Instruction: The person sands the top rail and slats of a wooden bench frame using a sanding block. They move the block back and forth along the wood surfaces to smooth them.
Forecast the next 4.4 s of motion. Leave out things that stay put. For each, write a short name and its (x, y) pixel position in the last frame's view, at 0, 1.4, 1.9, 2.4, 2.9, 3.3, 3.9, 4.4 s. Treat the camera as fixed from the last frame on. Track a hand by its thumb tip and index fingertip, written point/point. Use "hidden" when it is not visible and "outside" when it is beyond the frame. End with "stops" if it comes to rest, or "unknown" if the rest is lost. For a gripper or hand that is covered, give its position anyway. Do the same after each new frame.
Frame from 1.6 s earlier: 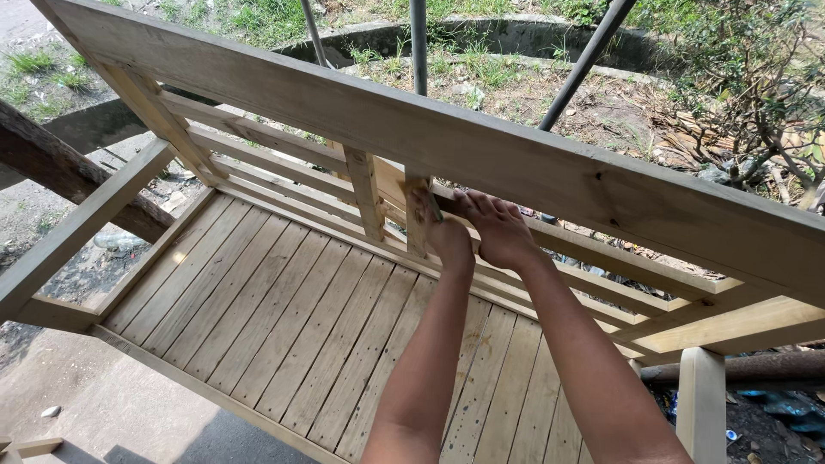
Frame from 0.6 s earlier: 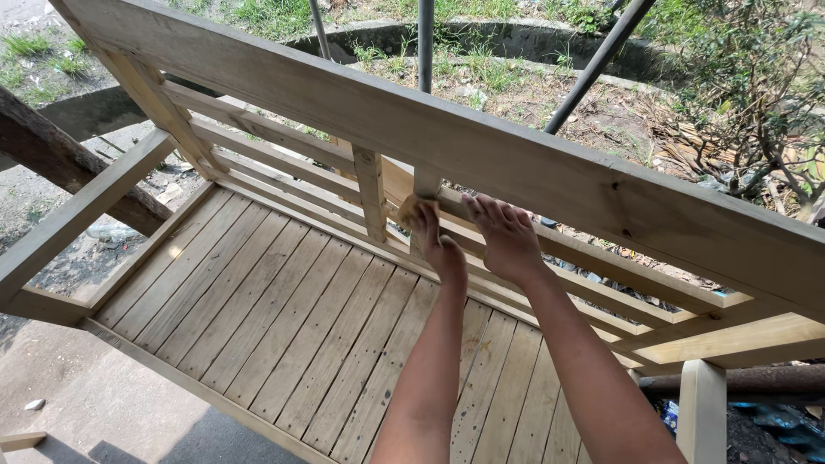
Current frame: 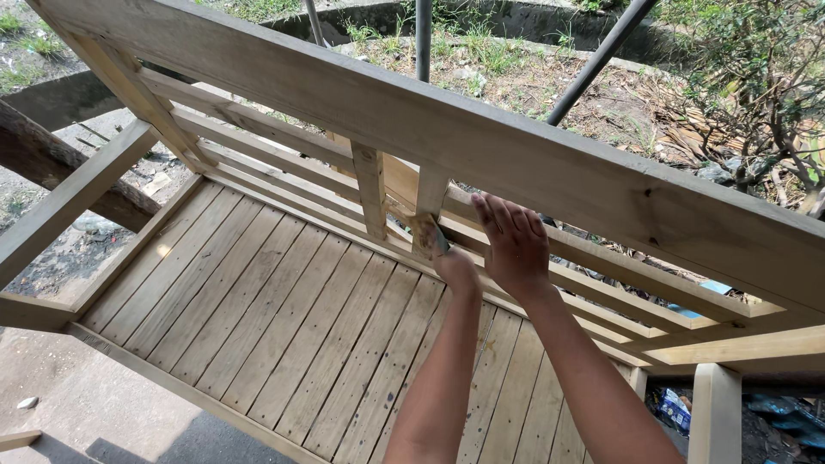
tan and black sandpaper sheet: (429, 235) (421, 245) (408, 259) (412, 250) (393, 258) (402, 256) (409, 252) (409, 255)
left hand: (436, 232)/(425, 213) (432, 249)/(420, 228) (416, 247)/(409, 235) (415, 241)/(428, 241) (400, 249)/(418, 246) (406, 245)/(430, 241) (411, 245)/(431, 235) (403, 241)/(418, 233)
right hand: (499, 234)/(479, 196) (473, 267)/(452, 229) (470, 272)/(449, 230) (472, 268)/(446, 233) (474, 273)/(447, 233) (472, 282)/(452, 236) (472, 323)/(479, 273) (472, 324)/(481, 273)

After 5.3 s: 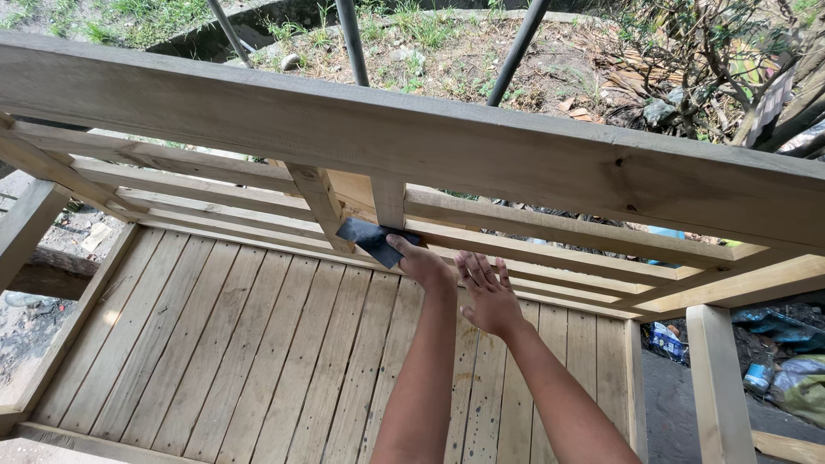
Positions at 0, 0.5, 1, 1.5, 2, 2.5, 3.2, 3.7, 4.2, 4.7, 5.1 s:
tan and black sandpaper sheet: (374, 241) (382, 263) (377, 259) (380, 237) (385, 247) (386, 258) (391, 207) (389, 193) (431, 201) (414, 190) (418, 207)
left hand: (381, 236)/(393, 230) (391, 243)/(405, 242) (388, 244)/(406, 243) (388, 236)/(394, 228) (392, 237)/(398, 235) (396, 242)/(421, 245) (409, 214)/(400, 210) (408, 196)/(408, 191) (449, 208)/(434, 168) (401, 195)/(441, 174) (412, 217)/(435, 194)
right hand: (463, 309)/(459, 258) (467, 313)/(460, 258) (468, 314)/(459, 259) (472, 313)/(460, 259) (473, 313)/(459, 258) (471, 314)/(459, 258) (471, 312)/(459, 258) (466, 305)/(452, 259) (519, 269)/(510, 233) (500, 251)/(491, 215) (495, 254)/(495, 208)

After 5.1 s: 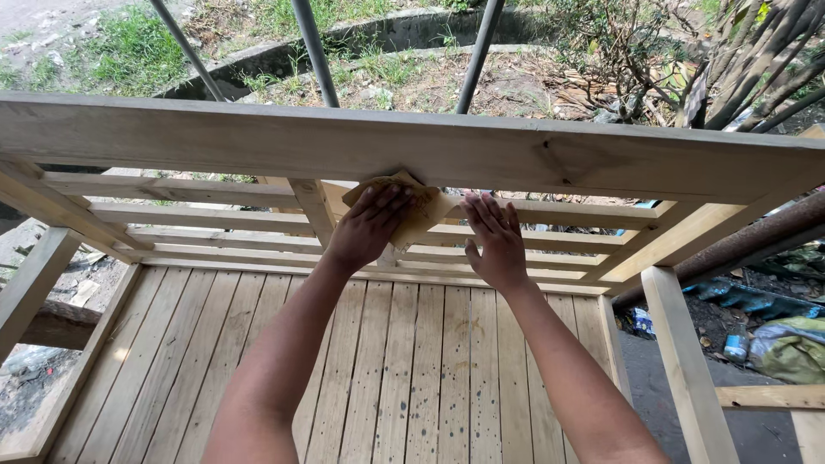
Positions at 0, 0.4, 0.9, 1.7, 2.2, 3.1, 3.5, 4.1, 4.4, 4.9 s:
tan and black sandpaper sheet: (402, 206) (386, 211) (391, 215) (398, 219) (407, 216) (382, 207) (531, 226) (506, 209) (422, 210) (456, 205)
left hand: (398, 215)/(415, 193) (390, 221)/(410, 200) (397, 222)/(414, 197) (405, 221)/(422, 198) (398, 221)/(414, 196) (402, 207)/(413, 182) (547, 230)/(562, 202) (520, 215)/(530, 196) (440, 214)/(449, 179) (474, 208)/(489, 181)
right hand: (471, 240)/(465, 200) (470, 239)/(465, 201) (473, 241)/(465, 202) (473, 246)/(465, 204) (470, 248)/(463, 205) (476, 248)/(465, 205) (571, 238)/(578, 201) (576, 238)/(579, 199) stops

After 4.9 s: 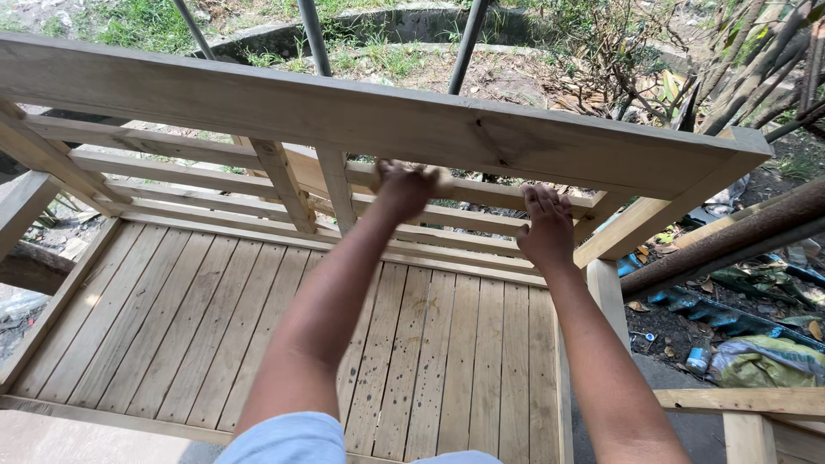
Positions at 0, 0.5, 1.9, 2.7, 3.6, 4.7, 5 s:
tan and black sandpaper sheet: (410, 178) (390, 175) (471, 197) (540, 207) (562, 208) (497, 205) (536, 215)
left hand: (425, 182)/(443, 159) (408, 175)/(424, 167) (491, 200)/(531, 174) (548, 213)/(584, 195) (574, 217)/(604, 190) (501, 212)/(547, 194) (538, 222)/(581, 205)
right hand: (524, 223)/(525, 182) (521, 223)/(523, 178) (589, 233)/(617, 195) (589, 236)/(608, 196) (586, 237)/(617, 192) (625, 235)/(633, 213) (609, 242)/(636, 210)

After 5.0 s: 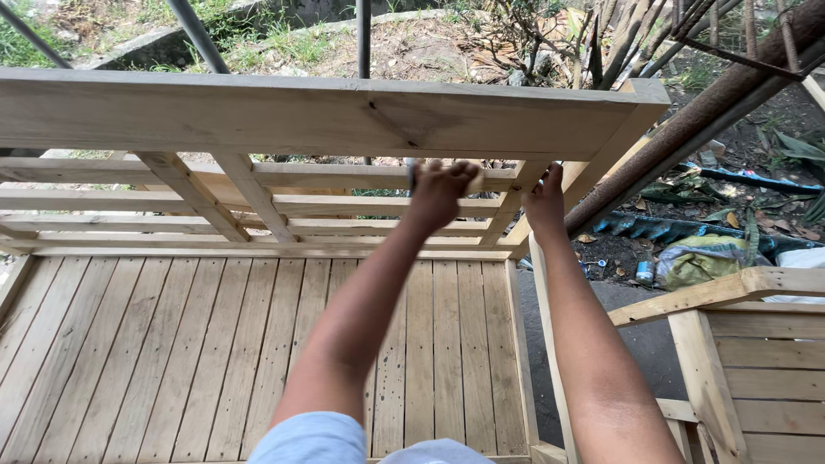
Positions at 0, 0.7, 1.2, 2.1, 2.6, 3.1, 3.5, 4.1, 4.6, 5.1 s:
tan and black sandpaper sheet: (443, 177) (462, 179) (460, 184) (439, 200) (453, 203) (446, 202) (393, 201) (464, 200) stops
left hand: (447, 183)/(484, 157) (472, 185)/(508, 155) (484, 183)/(511, 161) (454, 202)/(496, 178) (471, 210)/(505, 181) (474, 203)/(503, 173) (414, 201)/(448, 181) (479, 196)/(503, 172) (478, 193)/(491, 160) (477, 190)/(488, 160)
right hand: (522, 187)/(539, 150) (512, 194)/(539, 150) (510, 201)/(542, 157) (509, 213)/(547, 171) (505, 210)/(534, 173) (508, 208)/(530, 173) (522, 210)/(542, 171) (521, 209)/(545, 169) (515, 209)/(523, 187) (508, 207)/(516, 189)

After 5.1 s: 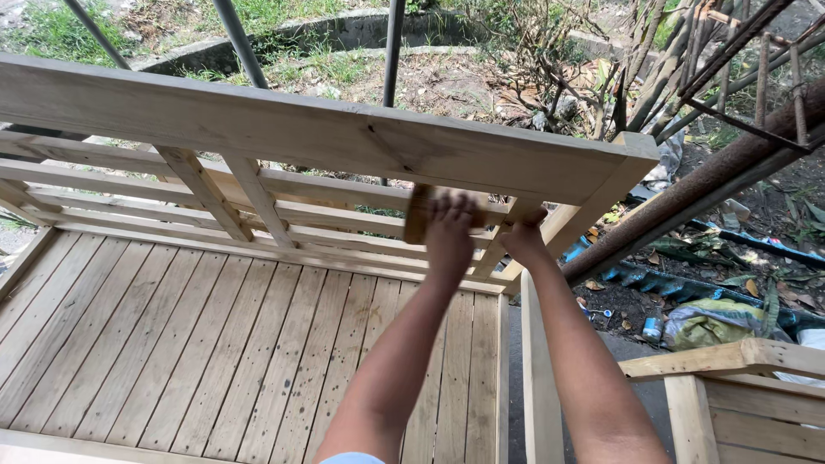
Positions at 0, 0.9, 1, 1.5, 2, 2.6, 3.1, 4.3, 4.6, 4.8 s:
tan and black sandpaper sheet: (442, 215) (430, 215) (457, 218) (285, 199) (276, 204) (300, 197) (339, 200) (348, 209) (379, 210) (285, 192)
left hand: (461, 211)/(475, 182) (448, 212)/(464, 179) (482, 218)/(501, 184) (334, 176)/(329, 160) (307, 175)/(305, 158) (314, 184)/(319, 164) (364, 186)/(376, 170) (394, 200)/(397, 172) (407, 212)/(427, 186) (318, 182)/(324, 167)
right hand: (497, 233)/(509, 218) (490, 232)/(520, 193) (488, 233)/(510, 196) (484, 253)/(508, 226) (448, 251)/(458, 197) (455, 252)/(458, 197) (456, 252)/(456, 196) (453, 252)/(449, 197) (481, 261)/(491, 208) (501, 262)/(535, 212)

